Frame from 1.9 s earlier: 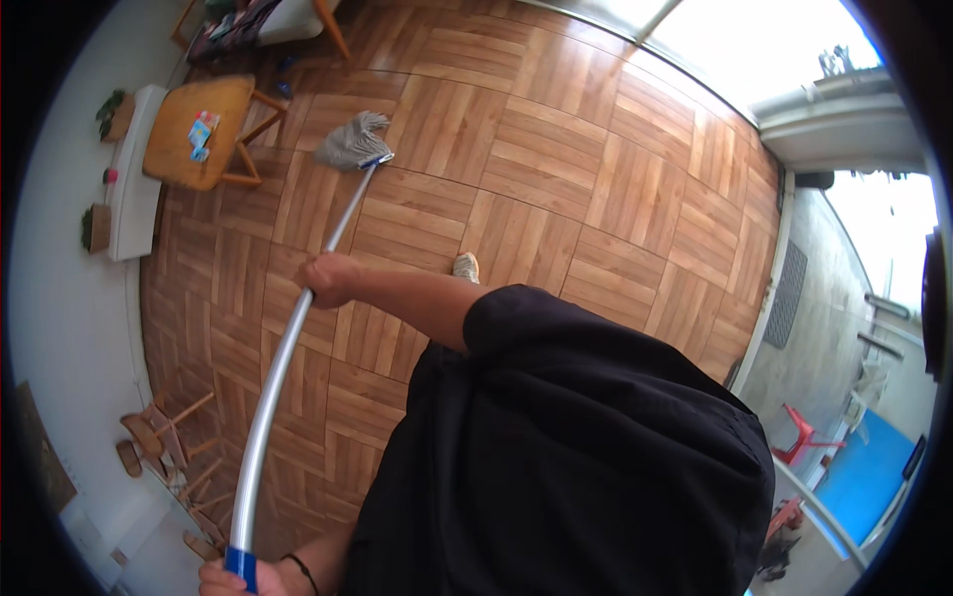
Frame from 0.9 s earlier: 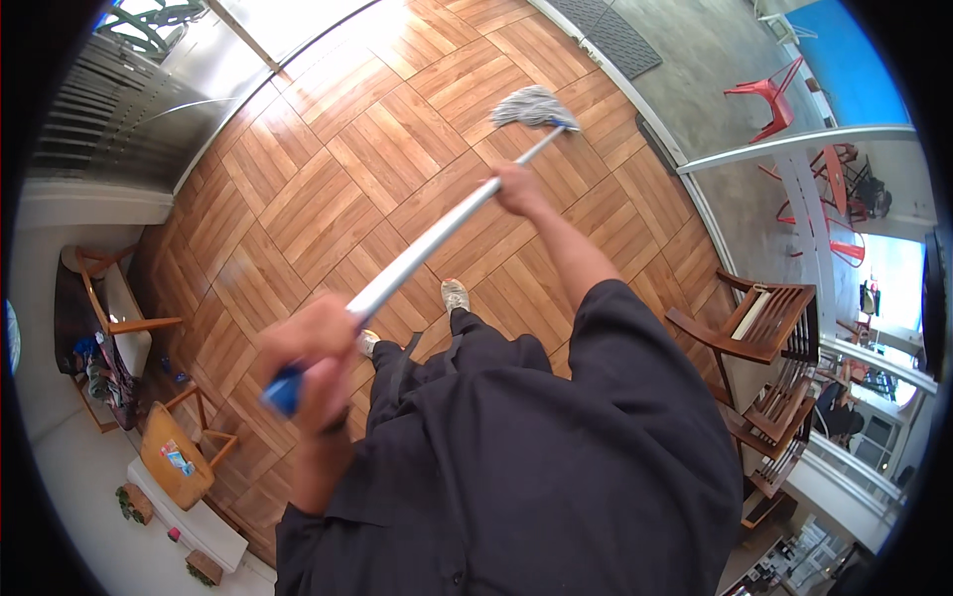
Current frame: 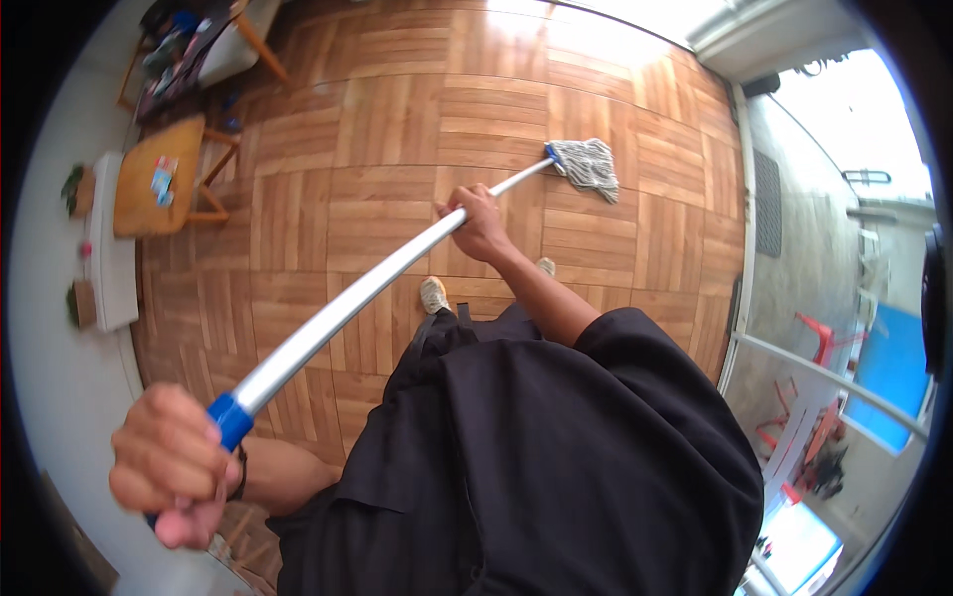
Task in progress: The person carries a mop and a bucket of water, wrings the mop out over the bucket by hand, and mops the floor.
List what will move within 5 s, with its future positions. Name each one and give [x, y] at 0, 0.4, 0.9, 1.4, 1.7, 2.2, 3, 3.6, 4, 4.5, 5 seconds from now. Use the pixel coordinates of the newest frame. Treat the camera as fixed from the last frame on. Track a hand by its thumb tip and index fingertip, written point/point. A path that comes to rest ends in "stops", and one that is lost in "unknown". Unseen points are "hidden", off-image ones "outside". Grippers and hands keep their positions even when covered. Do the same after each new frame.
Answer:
string mop with silver and blue handle: [444, 226] [254, 307] [244, 377] [231, 203] [168, 233] [166, 231] [132, 330] [164, 373] [263, 308] [372, 301] [216, 360]
left hand: [183, 539]/[185, 497] outside/[239, 590] outside [224, 327]/[203, 336] [90, 469]/[84, 461] unknown
right hand: [440, 205]/[456, 207] [279, 280]/[285, 266] [280, 359]/[286, 344] [260, 198]/[261, 187] [201, 263]/[203, 247] [199, 263]/[204, 257] [170, 323]/[176, 312] [201, 363]/[205, 358] [345, 268]/[349, 265] [416, 272]/[436, 262] [227, 357]/[239, 345]

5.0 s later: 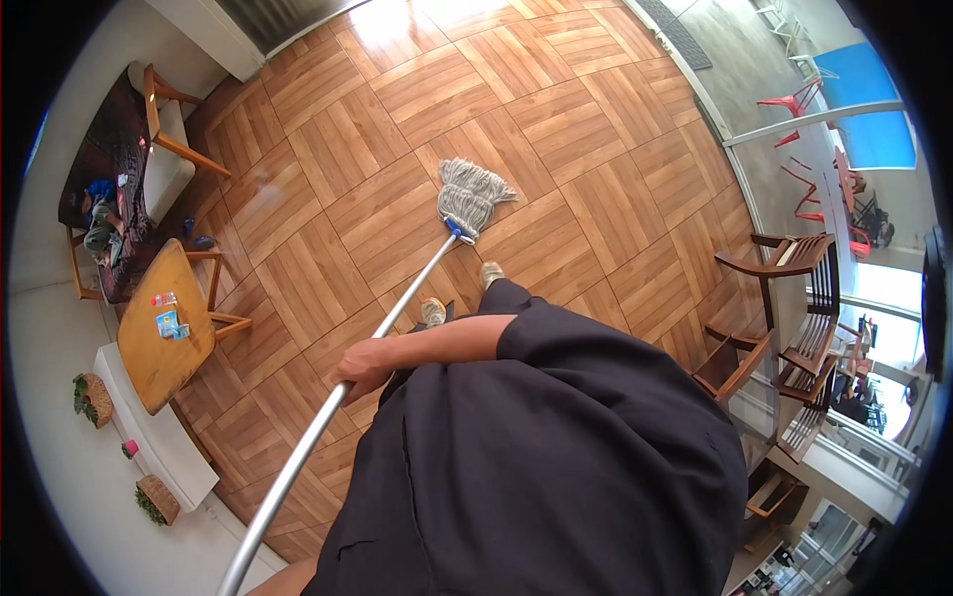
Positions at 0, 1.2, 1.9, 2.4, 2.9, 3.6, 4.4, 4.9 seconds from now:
string mop with silver and blue handle: [344, 387] [517, 158] [473, 265] [651, 100] [566, 165] [606, 156] [677, 125] [661, 185]
right hand: [347, 399]/[352, 381] [498, 175]/[502, 160] [456, 284]/[459, 280] [623, 116]/[622, 114] [529, 190]/[533, 185] [559, 176]/[562, 180] [632, 127]/[638, 129] [587, 207]/[600, 208]

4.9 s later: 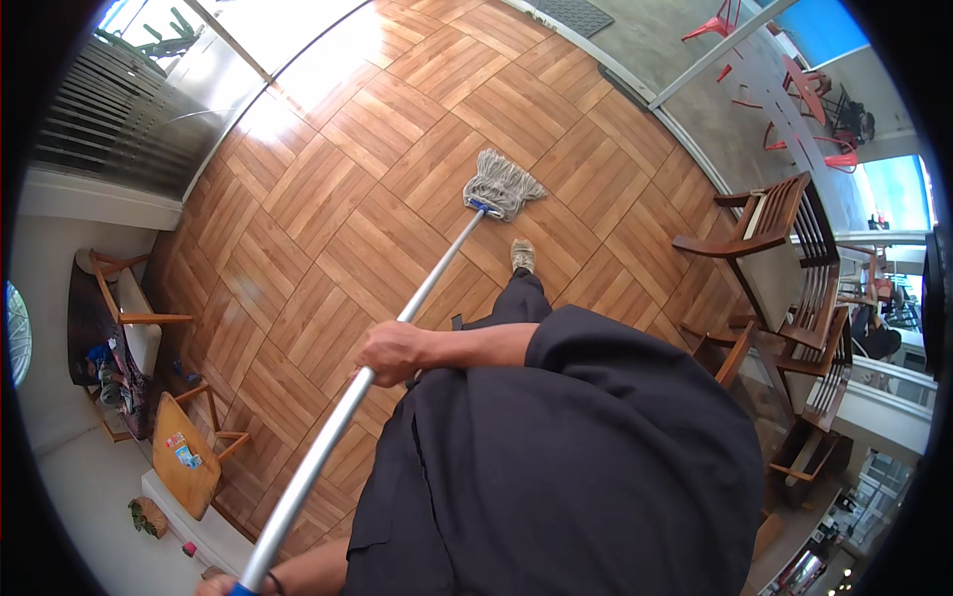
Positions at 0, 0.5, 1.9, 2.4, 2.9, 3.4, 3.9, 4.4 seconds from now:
string mop with silver and blue handle: [366, 377] [550, 118] [523, 213] [558, 112] [471, 302] [495, 340] [657, 173] [602, 252]
left hand: outside [552, 171]/[539, 173] [562, 468]/[516, 445] [579, 147]/[571, 144] outside outside [670, 243]/[656, 231] [564, 391]/[550, 395]
right hand: [361, 375]/[384, 362] [536, 127]/[531, 118] [505, 219]/[495, 219] [546, 126]/[542, 107] [457, 303]/[460, 294] [473, 328]/[477, 327] [625, 178]/[628, 167] [561, 241]/[571, 232]

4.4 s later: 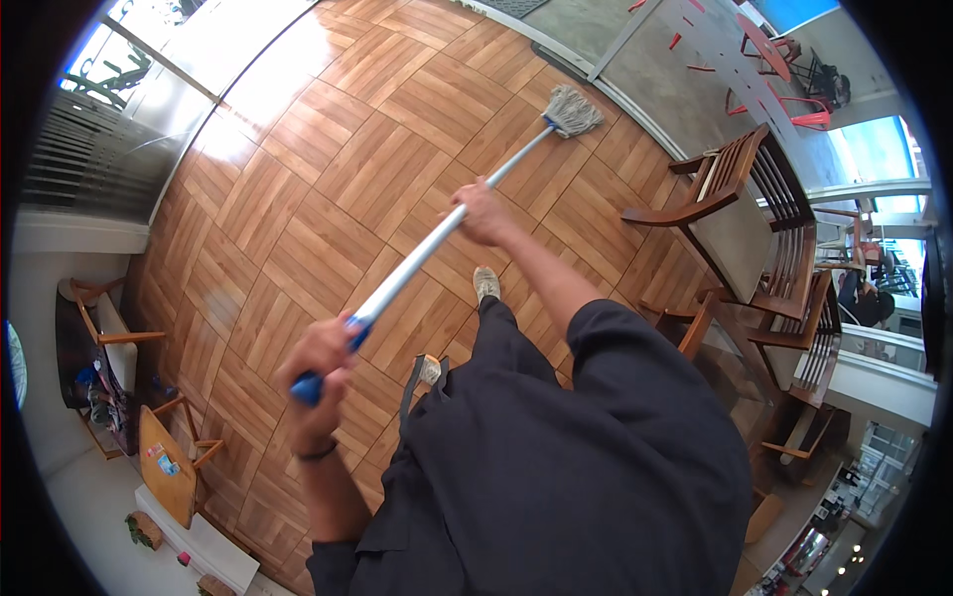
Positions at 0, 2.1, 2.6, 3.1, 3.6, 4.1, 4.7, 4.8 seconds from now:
string mop with silver and blue handle: [454, 219] [341, 551] [341, 459] [341, 491] outside outside [246, 562] [260, 585]
right hand: [443, 217]/[458, 207] [368, 532]/[365, 520] [364, 411]/[367, 400] [348, 385]/[366, 385] [327, 561]/[329, 553] [320, 559]/[318, 555] [254, 511]/[245, 505] [272, 537]/[264, 530]

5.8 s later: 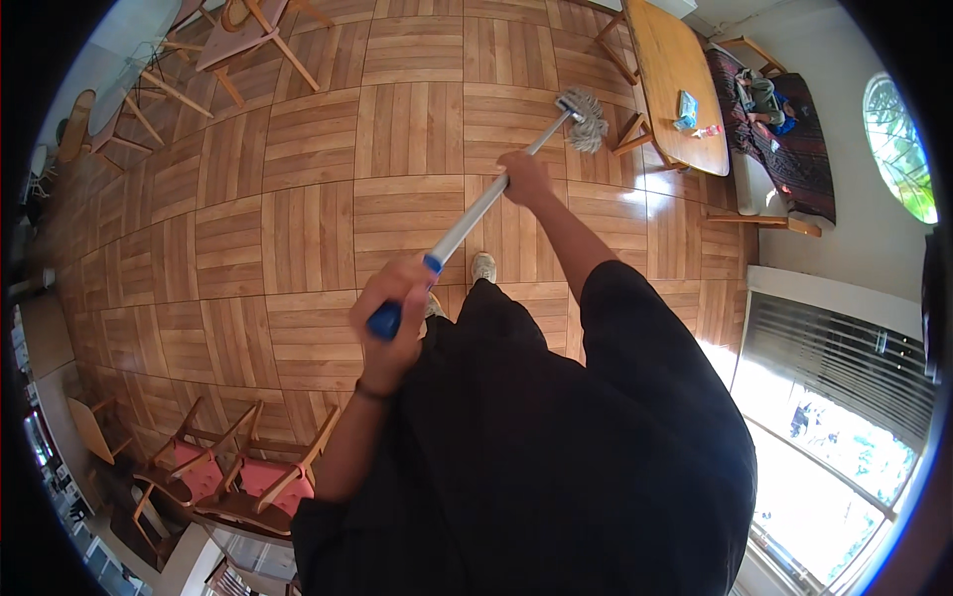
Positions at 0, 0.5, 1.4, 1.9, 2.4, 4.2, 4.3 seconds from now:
string mop with silver and blue handle: [497, 188] [364, 336] [599, 100] [521, 202] [530, 301] [603, 125] [600, 103]
left hand: [418, 279]/[417, 292] outside [600, 123]/[596, 126] unknown
right hand: [493, 175]/[505, 169] [345, 343]/[376, 328] [576, 109]/[587, 111] [462, 237]/[487, 228] [473, 321]/[479, 313] [542, 180]/[543, 177] [541, 157]/[541, 155]

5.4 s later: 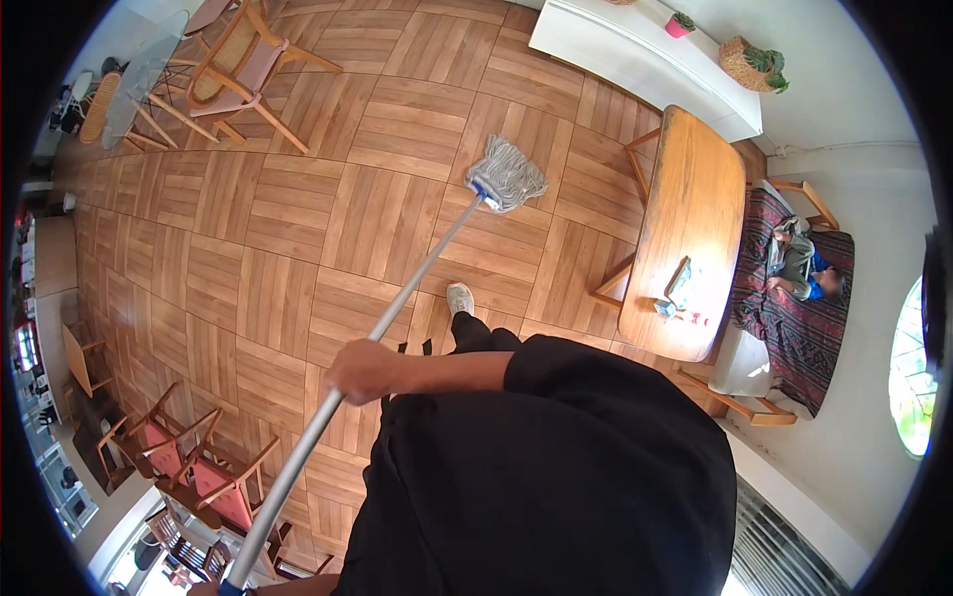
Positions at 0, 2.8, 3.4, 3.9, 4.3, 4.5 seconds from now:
string mop with silver and blue handle: [338, 392] [351, 557] [398, 387] [308, 385] [342, 514] [333, 537]
left hand: outside [261, 589]/outside unknown
right hand: [346, 388]/[344, 385] [385, 504]/[380, 506] [407, 387]/[403, 396] [333, 303]/[343, 308] [391, 434]/[386, 438] [380, 476]/[369, 478]

